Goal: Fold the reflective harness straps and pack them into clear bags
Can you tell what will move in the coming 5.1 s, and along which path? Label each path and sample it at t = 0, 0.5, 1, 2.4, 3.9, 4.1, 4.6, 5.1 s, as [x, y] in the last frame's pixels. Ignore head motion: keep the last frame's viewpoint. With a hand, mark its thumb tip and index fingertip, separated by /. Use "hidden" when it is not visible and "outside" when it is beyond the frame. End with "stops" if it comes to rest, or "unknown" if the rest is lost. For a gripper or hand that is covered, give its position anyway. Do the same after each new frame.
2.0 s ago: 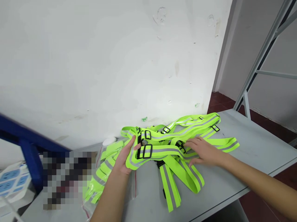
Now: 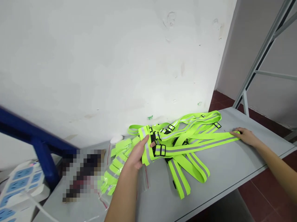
neon green reflective harness: [167, 150] [177, 146] [174, 148] [181, 153] [187, 149] [191, 152] [195, 154] [196, 144]
left hand: [152, 135]/[151, 144] [162, 135]/[162, 138] unknown
right hand: [232, 131]/[233, 134] [225, 123]/[228, 121] [172, 158]/[163, 148] [194, 165]/[187, 160] [202, 156]/[195, 151] [201, 159]/[192, 154] [202, 156]/[196, 150] [202, 140]/[203, 137]

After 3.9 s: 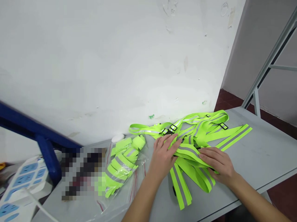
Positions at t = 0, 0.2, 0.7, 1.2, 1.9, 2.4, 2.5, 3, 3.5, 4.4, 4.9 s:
neon green reflective harness: [190, 153] [194, 157] [199, 159] [200, 147] [216, 134] [197, 144] [198, 145] [195, 147] [196, 148] [194, 151] [197, 136]
left hand: [173, 150]/[182, 140] [181, 154]/[194, 144] [183, 154]/[189, 152] [189, 137]/[182, 131] [211, 137]/[208, 137] [183, 127]/[185, 122] [198, 142]/[198, 132] [201, 144]/[199, 139] [200, 136]/[200, 138] [194, 132]/[197, 137] [192, 150]/[188, 154]
right hand: [207, 162]/[199, 157] [205, 165]/[196, 159] [207, 162]/[200, 155] [207, 144]/[208, 140] [224, 136]/[226, 131] [206, 154]/[207, 158] [203, 155]/[207, 161] [203, 152]/[201, 152] [203, 142]/[198, 135] [202, 144]/[194, 140] [203, 132]/[203, 134]

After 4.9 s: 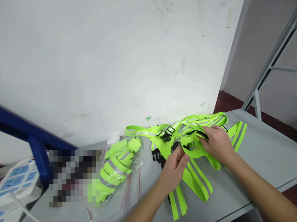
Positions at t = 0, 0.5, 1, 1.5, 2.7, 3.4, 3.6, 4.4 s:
neon green reflective harness: [194, 139] [179, 149] [173, 159] [178, 164] [166, 157] [166, 152] [167, 152] [165, 158]
left hand: [189, 155]/[185, 159] [187, 160]/[182, 162] [173, 143]/[176, 141] [172, 151]/[174, 145] [152, 142]/[159, 141] [151, 139]/[155, 139] [153, 140]/[156, 139] [154, 148]/[159, 145]
right hand: [200, 135]/[201, 137] [194, 152]/[189, 149] [178, 166]/[176, 144] [184, 153]/[186, 153] [207, 151]/[201, 145] [215, 126]/[215, 118] [215, 134]/[214, 121] [223, 117]/[224, 116]

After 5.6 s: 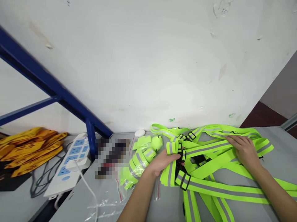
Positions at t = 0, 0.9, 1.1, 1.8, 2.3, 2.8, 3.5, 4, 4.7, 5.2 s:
neon green reflective harness: [187, 162] [189, 172] [186, 169] [187, 166] [188, 167] [192, 150] [199, 148] [203, 157] [219, 161] [230, 158]
left hand: [183, 155]/[184, 150] [189, 155]/[189, 150] [182, 147]/[186, 147] [183, 144]/[187, 146] [189, 149]/[188, 146] [185, 147]/[189, 150] [189, 150]/[200, 154] [201, 162]/[207, 168] [216, 162]/[212, 153] [230, 156]/[219, 140]
right hand: [241, 144]/[226, 137] [188, 157]/[186, 153] [185, 157]/[186, 153] [187, 153]/[189, 148] [188, 154]/[190, 156] [183, 176]/[182, 165] [196, 166]/[192, 157] [220, 168]/[204, 156] [228, 174]/[216, 159] [235, 166]/[224, 154]

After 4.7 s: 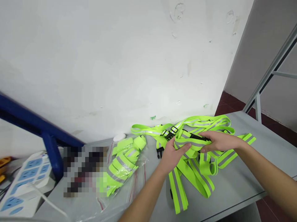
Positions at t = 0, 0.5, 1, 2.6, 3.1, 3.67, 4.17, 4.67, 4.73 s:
neon green reflective harness: [195, 143] [202, 138] [201, 137] [212, 132] [218, 134] [224, 142] [205, 137] [197, 137] [202, 138]
left hand: [192, 144]/[190, 139] [201, 136]/[194, 127] unknown
right hand: [201, 151]/[193, 143] [205, 143]/[199, 137] [206, 137]/[199, 131] [234, 125]/[233, 126] unknown

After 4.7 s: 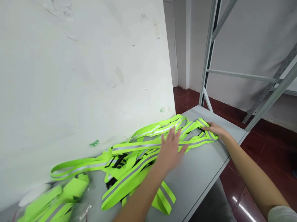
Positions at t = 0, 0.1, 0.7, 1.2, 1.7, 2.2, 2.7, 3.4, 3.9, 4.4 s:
neon green reflective harness: [160, 147] [163, 147] [183, 136] [164, 148] [136, 156] [125, 174] [123, 179] [120, 176] [133, 175] [131, 173]
left hand: [187, 144]/[181, 130] [195, 143]/[187, 129] [187, 139]/[179, 125] [159, 141]/[149, 139] [147, 150]/[146, 146] [114, 163]/[124, 152] [116, 174]/[127, 165] [106, 177]/[119, 167] [125, 179]/[134, 171] [117, 175]/[118, 167]
right hand: [200, 128]/[201, 126] [200, 128]/[202, 126] [196, 132]/[193, 129] [163, 155]/[159, 139] [144, 160]/[146, 146] [141, 189]/[134, 163] [138, 162]/[129, 169] [140, 155]/[155, 158] [159, 125]/[138, 136] [156, 138]/[161, 144]

